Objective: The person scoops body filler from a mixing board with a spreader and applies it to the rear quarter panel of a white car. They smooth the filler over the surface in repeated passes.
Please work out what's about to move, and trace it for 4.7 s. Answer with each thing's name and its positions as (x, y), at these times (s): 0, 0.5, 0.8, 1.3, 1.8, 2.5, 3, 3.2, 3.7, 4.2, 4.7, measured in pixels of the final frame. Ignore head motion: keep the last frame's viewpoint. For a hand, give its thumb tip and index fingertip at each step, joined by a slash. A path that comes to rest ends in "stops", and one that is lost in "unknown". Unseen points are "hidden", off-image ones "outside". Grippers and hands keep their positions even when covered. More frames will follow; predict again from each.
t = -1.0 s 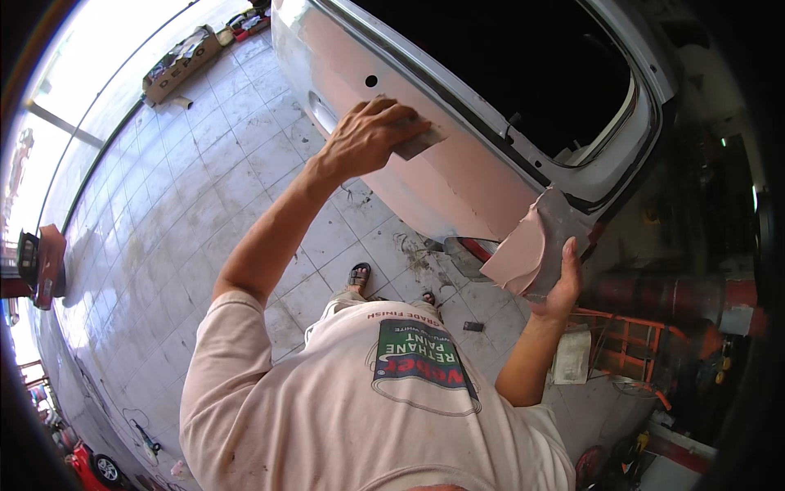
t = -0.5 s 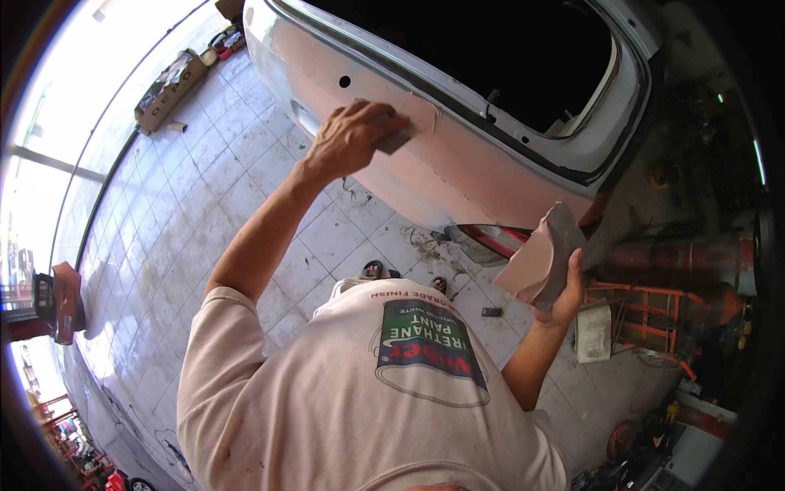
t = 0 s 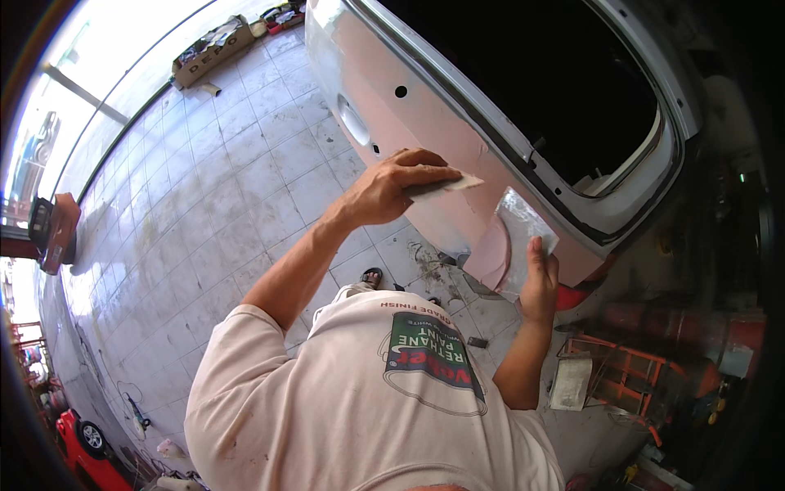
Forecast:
metal filler spreader: (445, 185) (344, 69) (368, 57) (391, 171) (390, 101) (399, 136) (328, 40) (349, 31) (328, 18) (320, 30) (330, 25)
mixing board with pink filler: (509, 245) (520, 203) (529, 238) (430, 113) (469, 330) (501, 345) (519, 353) (514, 353) (503, 352) (509, 349) (512, 356)
left hand: (430, 195)/(459, 180) (340, 81)/(353, 60) (353, 66)/(371, 48) (381, 179)/(406, 164) (371, 95)/(404, 95) (390, 151)/(403, 119) (317, 56)/(326, 44) (351, 34)/(357, 26) (330, 22)/(341, 8) (319, 42)/(329, 27) (326, 27)/(346, 16)
right hand: (533, 237)/(519, 231) (559, 200)/(551, 195) (565, 229)/(552, 224) (445, 87)/(437, 107) (470, 304)/(478, 321) (467, 387)/(464, 390) (524, 351)/(515, 351) (518, 358)/(510, 361) (506, 347)/(496, 354) (504, 350)/(495, 357) (504, 359)/(495, 362)

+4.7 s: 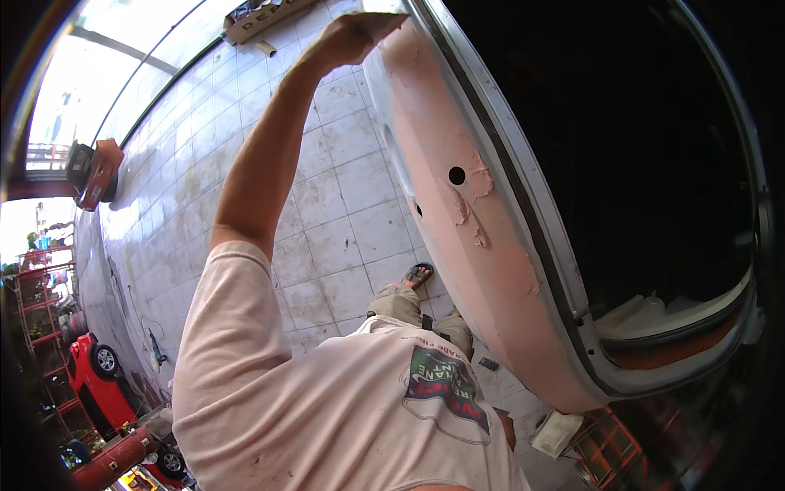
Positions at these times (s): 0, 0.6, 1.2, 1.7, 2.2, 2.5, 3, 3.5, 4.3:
metal filler spreader: (385, 27) (431, 143) (373, 71) (380, 45) (461, 162) (520, 288) (537, 398) (384, 109) (384, 8)
mixing board with pink filler: (503, 415) (515, 403) hidden hidden hidden hidden (567, 392) hidden hidden
left hand: (379, 29)/(407, 17) (415, 160)/(446, 130) (355, 88)/(378, 59) (382, 39)/(408, 29) (440, 180)/(467, 151) (499, 301)/(536, 279) (517, 406)/(554, 392) (379, 137)/(383, 89) (374, 24)/(399, 9)
right hand: (494, 417)/(487, 413) (515, 402)/(506, 403) (503, 415)/(497, 416) (509, 416)/(501, 418) (548, 390)/(543, 393) (565, 393)/(560, 396) (575, 386)/(570, 385) (539, 394)/(535, 395) (523, 415)/(519, 416)

